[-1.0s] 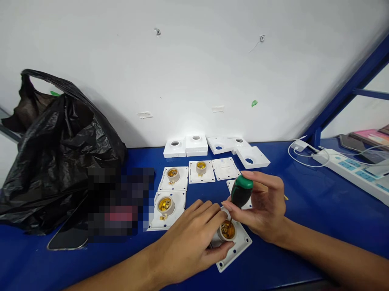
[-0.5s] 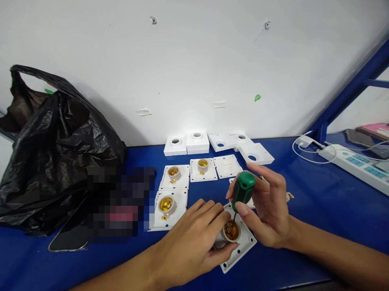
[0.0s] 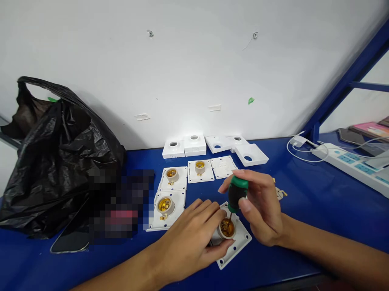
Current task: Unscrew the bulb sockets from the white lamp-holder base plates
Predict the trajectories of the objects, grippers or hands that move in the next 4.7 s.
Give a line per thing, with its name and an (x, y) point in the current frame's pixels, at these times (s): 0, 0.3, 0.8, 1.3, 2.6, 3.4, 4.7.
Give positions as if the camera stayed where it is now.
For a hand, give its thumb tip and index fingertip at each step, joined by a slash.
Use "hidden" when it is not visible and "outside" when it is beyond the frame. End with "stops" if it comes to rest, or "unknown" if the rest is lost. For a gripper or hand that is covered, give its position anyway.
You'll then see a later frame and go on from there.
green and black screwdriver: (236, 196) (243, 199) (243, 207) (243, 200) (242, 197) (235, 188) (263, 152)
ceramic and brass bulb socket: (226, 230) (227, 230) (226, 228) (227, 228) (224, 222) (224, 223) (221, 215)
left hand: (229, 240)/(226, 228) (231, 242)/(227, 231) (229, 237)/(226, 229) (231, 240)/(228, 226) (227, 229)/(227, 218) (226, 233)/(226, 220) (221, 222)/(225, 207)
right hand: (236, 207)/(237, 173) (237, 213)/(242, 175) (235, 227)/(240, 189) (233, 216)/(243, 190) (236, 208)/(237, 180) (232, 195)/(230, 163) (265, 141)/(268, 124)

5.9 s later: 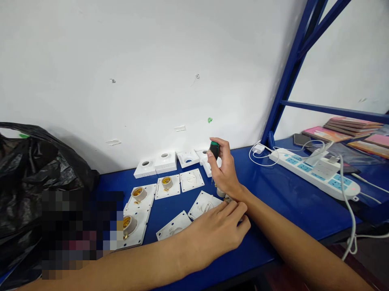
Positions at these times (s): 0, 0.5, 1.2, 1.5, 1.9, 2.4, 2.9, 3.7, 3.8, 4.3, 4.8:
green and black screwdriver: (214, 154) (216, 151) (217, 151) (220, 150) (219, 150) (218, 151) (218, 150) (218, 150) (218, 150) (209, 159) (197, 170)
ceramic and brass bulb socket: hidden (235, 211) (235, 211) (237, 212) (234, 219) (231, 214) (215, 218) (235, 209) (236, 209) (235, 212) (235, 212)
white square base plate: (174, 230) (174, 230) (174, 230) (174, 230) (174, 230) (174, 230) (174, 230) (174, 230) (174, 230) (178, 239) (178, 236)
left hand: (230, 222)/(242, 220) (207, 215)/(229, 215) (220, 218)/(226, 209) (237, 223)/(236, 210) (223, 222)/(235, 222) (233, 224)/(238, 206) (216, 223)/(219, 212) (238, 215)/(243, 208) (237, 216)/(240, 209) (191, 224)/(195, 225) (188, 222)/(189, 226)
right hand: (209, 153)/(208, 140) (211, 150)/(210, 138) (211, 151)/(211, 139) (215, 148)/(214, 137) (213, 149)/(212, 139) (212, 150)/(211, 139) (213, 149)/(212, 138) (211, 149)/(211, 138) (211, 149)/(211, 139) (204, 155)/(205, 144) (191, 171)/(192, 157)

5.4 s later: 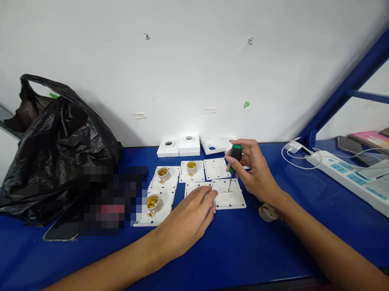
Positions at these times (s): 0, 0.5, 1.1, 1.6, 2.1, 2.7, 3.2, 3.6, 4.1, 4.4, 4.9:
green and black screwdriver: (235, 161) (231, 166) (236, 164) (255, 152) (251, 152) (237, 152) (234, 158) (241, 156) (232, 160) (232, 158) (235, 157)
white square base plate: (198, 194) (198, 196) (196, 196) (196, 196) (196, 196) (194, 176) stops
ceramic and brass bulb socket: (191, 167) (191, 167) (191, 167) (218, 201) (190, 230) (196, 199) (204, 206) stops
white square base plate: (192, 174) (192, 174) (195, 172) (225, 208) (194, 238) (200, 206) (207, 211) stops
left hand: (213, 208)/(221, 198) (217, 216)/(217, 211) (196, 167)/(192, 161) (224, 194)/(218, 185) (192, 237)/(192, 227) (204, 200)/(198, 199) (209, 222)/(211, 197) (209, 225)/(211, 198) (208, 229)/(211, 196) (210, 228)/(211, 197) (212, 228)/(211, 197)
right hand: (228, 159)/(230, 146) (222, 166)/(224, 151) (225, 166)/(226, 150) (242, 148)/(249, 138) (241, 148)/(248, 138) (228, 155)/(234, 142) (227, 158)/(226, 147) (234, 152)/(233, 145) (225, 161)/(226, 152) (227, 159)/(228, 152) (230, 157)/(230, 152)

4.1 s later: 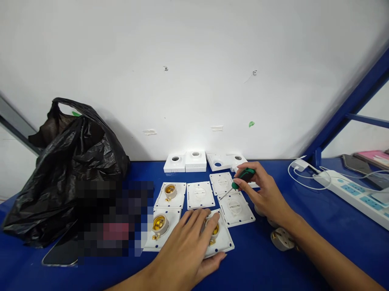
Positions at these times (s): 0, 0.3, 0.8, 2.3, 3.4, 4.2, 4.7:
green and black screwdriver: (242, 179) (242, 177) (246, 177) (238, 215) (231, 202) (231, 208) (235, 210)
ceramic and brass bulb socket: (213, 230) (213, 230) (213, 230) (214, 238) stops
white square base plate: (218, 235) (218, 235) (218, 235) (223, 246) stops
left hand: (217, 255)/(220, 217) (219, 255)/(220, 218) (221, 255)/(220, 219) (220, 245)/(218, 238) (220, 247)/(218, 238) (222, 248)/(220, 236) (222, 248)/(221, 232)
right hand: (235, 180)/(236, 171) (237, 178)/(238, 171) (240, 176)/(240, 171) (224, 205)/(226, 207) (224, 203)/(235, 172) (226, 216)/(237, 193) (227, 216)/(234, 194)

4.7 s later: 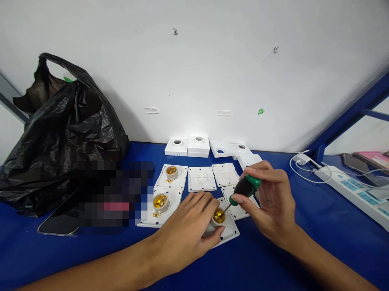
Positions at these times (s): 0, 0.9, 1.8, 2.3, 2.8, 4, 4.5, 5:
green and black screwdriver: (243, 190) (237, 189) (237, 186) (235, 197) (240, 191) (239, 193) (243, 188) (256, 192)
ceramic and brass bulb socket: (218, 217) (219, 219) (219, 219) (218, 220) (219, 221) (219, 228) stops
left hand: (221, 227)/(221, 213) (221, 229)/(222, 216) (220, 228)/(220, 220) (221, 230)/(219, 222) (221, 230)/(221, 219) (220, 232)/(222, 224) (212, 232)/(220, 222) (217, 235)/(222, 222)
right hand: (232, 196)/(246, 173) (231, 205)/(248, 167) (240, 192)/(243, 164) (246, 200)/(237, 179) (237, 194)/(243, 172) (234, 202)/(238, 168) (233, 199)/(243, 165) (245, 201)/(262, 174)

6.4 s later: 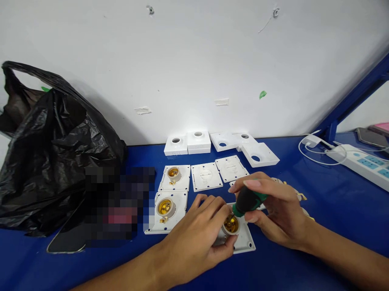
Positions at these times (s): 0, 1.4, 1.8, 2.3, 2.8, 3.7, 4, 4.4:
green and black screwdriver: (247, 200) (242, 213) (241, 198) (242, 207) (244, 206) (244, 203) (241, 202) (245, 207)
right hand: (243, 217)/(249, 183) (239, 235)/(246, 200) (244, 213)/(246, 178) (240, 224)/(239, 189) (242, 229)/(249, 194) (245, 215)/(245, 186) (247, 214)/(239, 185) (245, 228)/(249, 192)

